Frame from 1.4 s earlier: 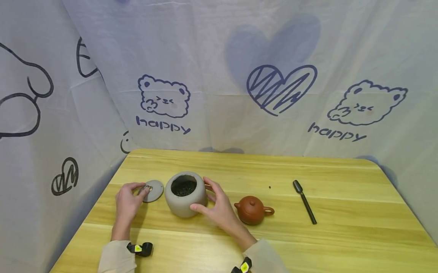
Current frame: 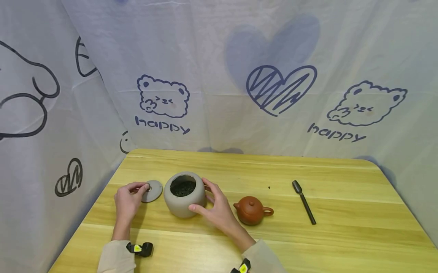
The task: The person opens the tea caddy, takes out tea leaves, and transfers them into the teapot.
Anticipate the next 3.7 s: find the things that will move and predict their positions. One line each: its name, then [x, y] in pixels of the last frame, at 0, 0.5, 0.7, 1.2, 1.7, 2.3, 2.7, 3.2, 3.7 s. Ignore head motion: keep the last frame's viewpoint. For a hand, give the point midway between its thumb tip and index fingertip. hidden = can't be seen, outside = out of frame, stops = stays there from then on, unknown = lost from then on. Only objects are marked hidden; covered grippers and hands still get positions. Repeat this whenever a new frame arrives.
round gray tea caddy lid: [151, 191] [150, 189] [149, 187] [149, 182] [154, 178] [169, 182] [178, 184] [184, 186] [184, 187]
left hand: [149, 182] [149, 180] [148, 177] [148, 173] [153, 168] [168, 170] [177, 172] [182, 174] [183, 175]

